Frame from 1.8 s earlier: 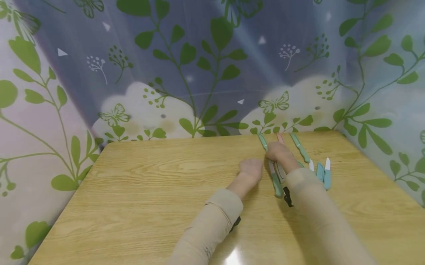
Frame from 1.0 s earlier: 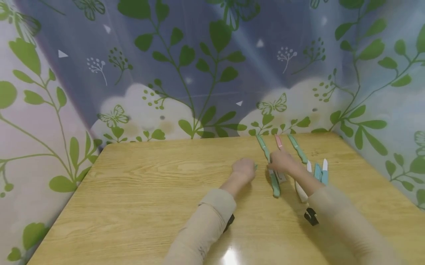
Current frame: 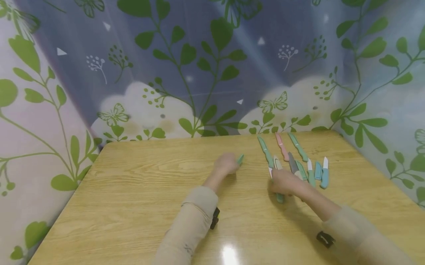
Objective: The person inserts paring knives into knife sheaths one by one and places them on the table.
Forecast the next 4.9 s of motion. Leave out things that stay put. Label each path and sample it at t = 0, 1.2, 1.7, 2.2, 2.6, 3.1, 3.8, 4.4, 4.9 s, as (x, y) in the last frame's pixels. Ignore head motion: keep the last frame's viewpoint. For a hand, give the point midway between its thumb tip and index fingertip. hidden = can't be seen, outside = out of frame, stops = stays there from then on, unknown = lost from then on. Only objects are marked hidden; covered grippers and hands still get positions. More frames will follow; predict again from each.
green paring knife: (277, 188) (265, 161) (247, 169) (243, 170) stops
green knife sheath: (240, 160) (225, 143) (219, 139) (220, 138) (221, 138) (223, 139) (227, 140) (228, 140) (230, 142)
left hand: (237, 163) (227, 146) (222, 141) (222, 140) (224, 140) (226, 141) (231, 144) (232, 144) (233, 147)
right hand: (270, 180) (262, 161) (243, 168) (239, 168) stops

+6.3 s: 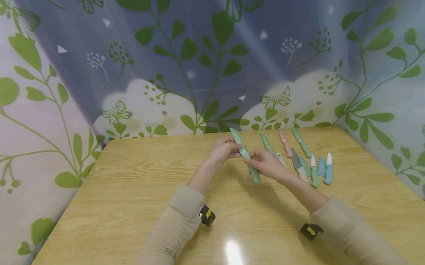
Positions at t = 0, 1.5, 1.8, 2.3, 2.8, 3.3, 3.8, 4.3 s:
green paring knife: (250, 161) (256, 149) stops
green knife sheath: (238, 140) (246, 131) (246, 137) (248, 139) stops
blue paring knife: (329, 169) (329, 169) (329, 169) (329, 169) (329, 169) (329, 169) (336, 166) (345, 173)
left hand: (241, 144) (236, 142) (234, 144) (234, 146) (244, 147) (274, 149) (306, 157) (325, 174)
right hand: (245, 160) (255, 154) (254, 154) (255, 155) (270, 145) (310, 152) (329, 167) (336, 173)

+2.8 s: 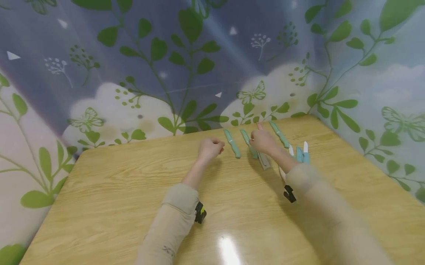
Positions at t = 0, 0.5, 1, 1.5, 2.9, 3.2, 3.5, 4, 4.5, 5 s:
blue paring knife: (306, 155) (306, 155) (309, 155) (318, 160) (323, 163) (322, 162) (322, 163) (325, 164) (319, 157) (280, 149)
blue knife sheath: (299, 155) (299, 155) (299, 155) (300, 153) hidden hidden (321, 180) (308, 158) (224, 137) (197, 127)
left hand: (224, 144) (253, 144) (283, 149) (302, 163) (306, 174) (309, 175) (308, 176) (294, 162) (227, 139) (202, 129)
right hand: (250, 140) (287, 143) (305, 156) (312, 161) (318, 163) (317, 163) (318, 163) (317, 162) (314, 159) (275, 147)

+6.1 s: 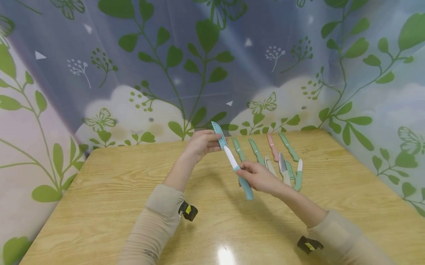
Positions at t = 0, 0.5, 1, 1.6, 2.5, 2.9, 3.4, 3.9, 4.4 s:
blue paring knife: (238, 172) (237, 173) (238, 173) (239, 171) (237, 170) (233, 167) (231, 162) (233, 156) (231, 158)
blue knife sheath: (219, 135) (220, 138) (223, 142) (229, 146) (228, 147) (221, 146) (220, 146) (226, 146) (224, 148)
left hand: (222, 136) (223, 140) (226, 145) (231, 149) (231, 151) (225, 149) (222, 147) (219, 151) (215, 153)
right hand: (236, 170) (234, 172) (234, 172) (235, 170) (232, 168) (231, 175) (231, 168) (233, 161) (232, 163)

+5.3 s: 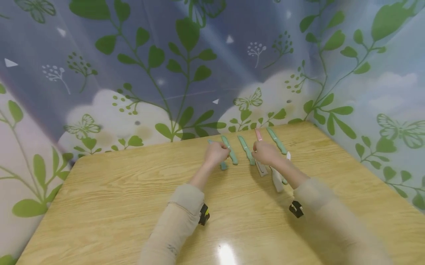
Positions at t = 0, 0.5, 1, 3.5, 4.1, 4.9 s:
green paring knife: (287, 166) (287, 166) (290, 169) (313, 176) (312, 169) (286, 162)
green knife sheath: (279, 164) (279, 164) (281, 168) hidden (266, 139) (220, 134)
left hand: (229, 151) (258, 155) (274, 163) (295, 176) (263, 145) (221, 134)
right hand: (252, 150) (282, 159) (290, 167) (311, 173) (307, 166) (280, 162)

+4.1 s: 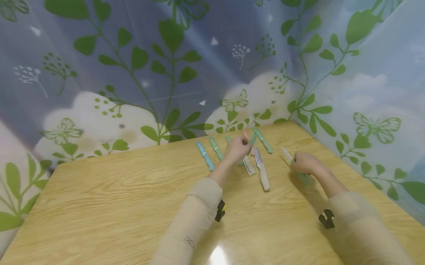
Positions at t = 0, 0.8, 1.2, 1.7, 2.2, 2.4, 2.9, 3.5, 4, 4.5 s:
green paring knife: (296, 166) (272, 161) (244, 168) (220, 174) (214, 174) (214, 173) (212, 172) stops
green knife sheath: (252, 139) (207, 135) (197, 136) (196, 138) (195, 140) (195, 140) (193, 142) (196, 144) stops
left hand: (249, 144) (208, 135) (199, 137) (197, 138) (198, 140) (197, 141) (196, 143) (198, 144) stops
right hand: (292, 164) (266, 161) (241, 168) (217, 173) (211, 174) (211, 173) (209, 173) (209, 171) stops

